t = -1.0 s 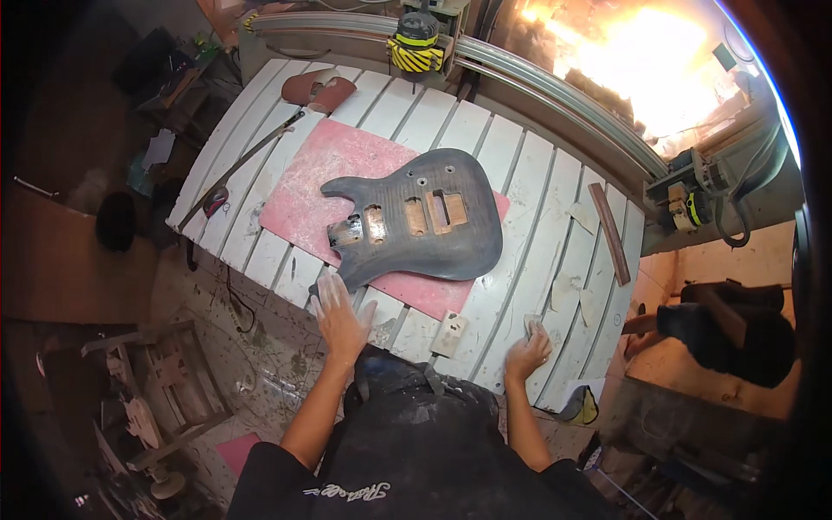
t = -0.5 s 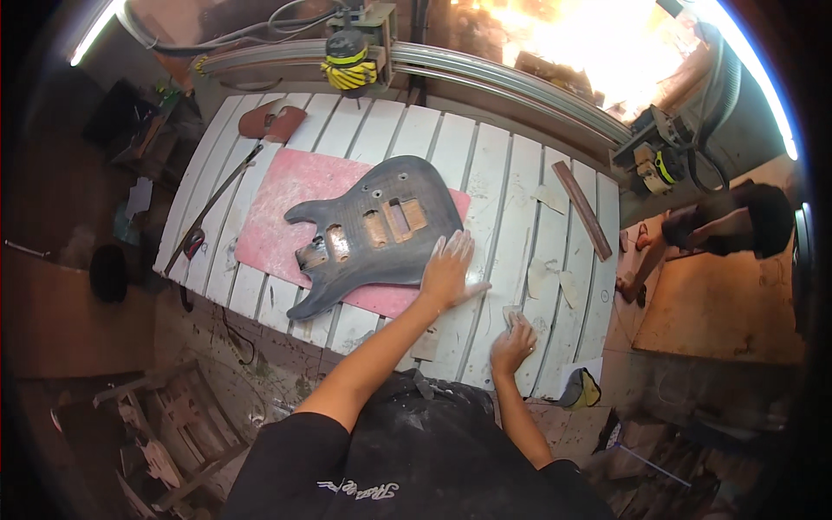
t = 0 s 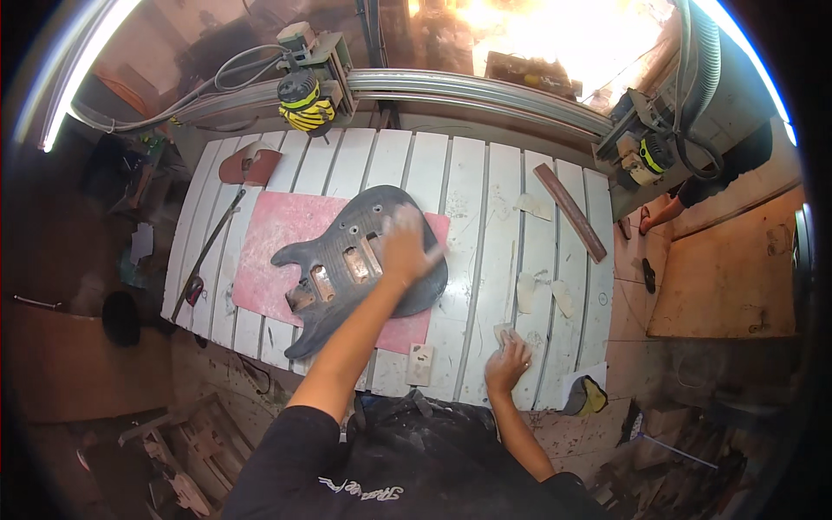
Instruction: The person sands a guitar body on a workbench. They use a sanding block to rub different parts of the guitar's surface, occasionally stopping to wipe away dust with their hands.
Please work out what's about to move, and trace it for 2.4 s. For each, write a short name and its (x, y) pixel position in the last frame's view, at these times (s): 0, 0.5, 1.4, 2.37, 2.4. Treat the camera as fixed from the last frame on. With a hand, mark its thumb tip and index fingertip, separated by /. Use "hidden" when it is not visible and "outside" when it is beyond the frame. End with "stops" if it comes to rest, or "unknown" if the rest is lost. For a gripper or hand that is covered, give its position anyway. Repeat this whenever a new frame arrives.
left hand: (439, 244)/(406, 208) (432, 225)/(396, 191) (315, 357)/(275, 350) (406, 333)/(370, 297) (396, 332)/(362, 299)
right hand: (501, 352)/(503, 335) (501, 351)/(503, 335) (511, 338)/(512, 322) stops

